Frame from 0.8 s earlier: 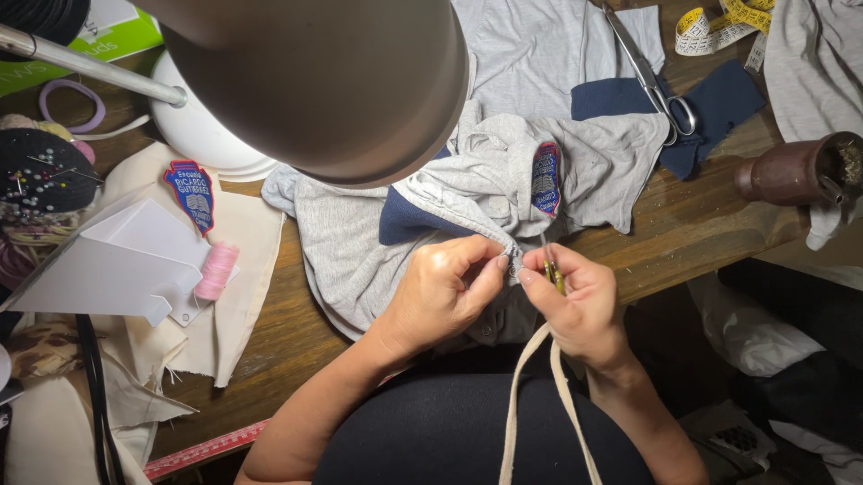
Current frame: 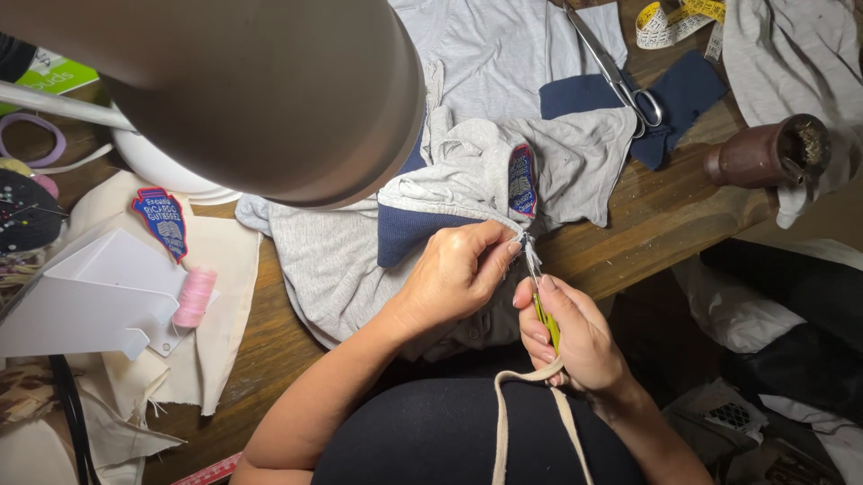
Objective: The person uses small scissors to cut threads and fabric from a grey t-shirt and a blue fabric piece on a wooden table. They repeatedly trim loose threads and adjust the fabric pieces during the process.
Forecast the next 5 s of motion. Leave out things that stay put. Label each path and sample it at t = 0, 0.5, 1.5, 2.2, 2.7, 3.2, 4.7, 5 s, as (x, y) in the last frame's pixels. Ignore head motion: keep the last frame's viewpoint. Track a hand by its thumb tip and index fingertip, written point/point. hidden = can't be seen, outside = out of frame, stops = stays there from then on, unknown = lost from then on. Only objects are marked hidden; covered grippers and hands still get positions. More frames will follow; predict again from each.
small yellow-green thread snips with cord: (541, 299) (543, 296) (552, 299) (555, 298) (553, 289) (556, 300) (571, 304) (580, 292)
left hand: (513, 246)/(501, 262) (520, 248)/(515, 262) (525, 248)/(521, 262) (527, 251)/(522, 263) (527, 252)/(522, 264) (528, 251)/(523, 265) (542, 294)/(510, 276) (529, 276)/(517, 265)
right hand: (544, 278)/(517, 302) (544, 274)/(519, 301) (550, 275)/(531, 307) (555, 275)/(535, 307) (551, 276)/(533, 305) (553, 275)/(533, 306) (538, 283)/(548, 284) (546, 278)/(552, 278)

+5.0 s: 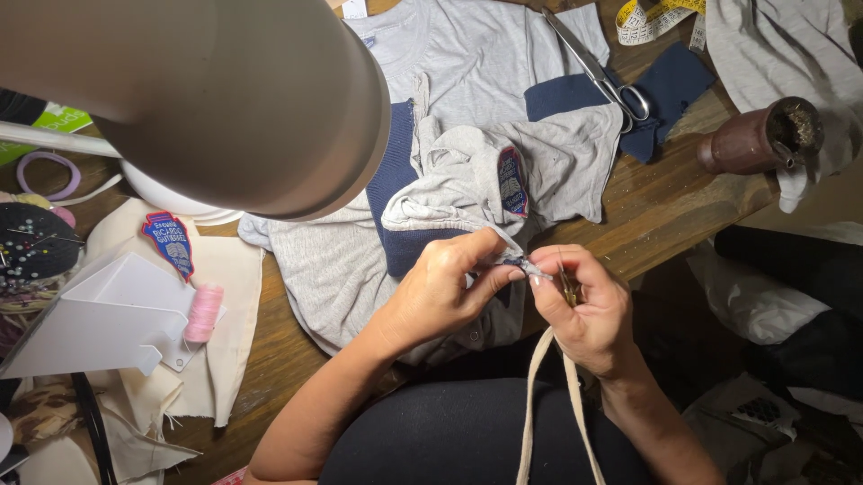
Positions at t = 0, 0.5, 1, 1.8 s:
small yellow-green thread snips with cord: (568, 286) (564, 276) (569, 296) (534, 291)
left hand: (515, 272)/(504, 263) (508, 255)/(509, 252) (505, 238)/(511, 245) (510, 234)/(522, 235)
right hand: (534, 273)/(540, 273) (532, 259)/(536, 267) (585, 278)/(535, 288) (540, 262)/(506, 292)

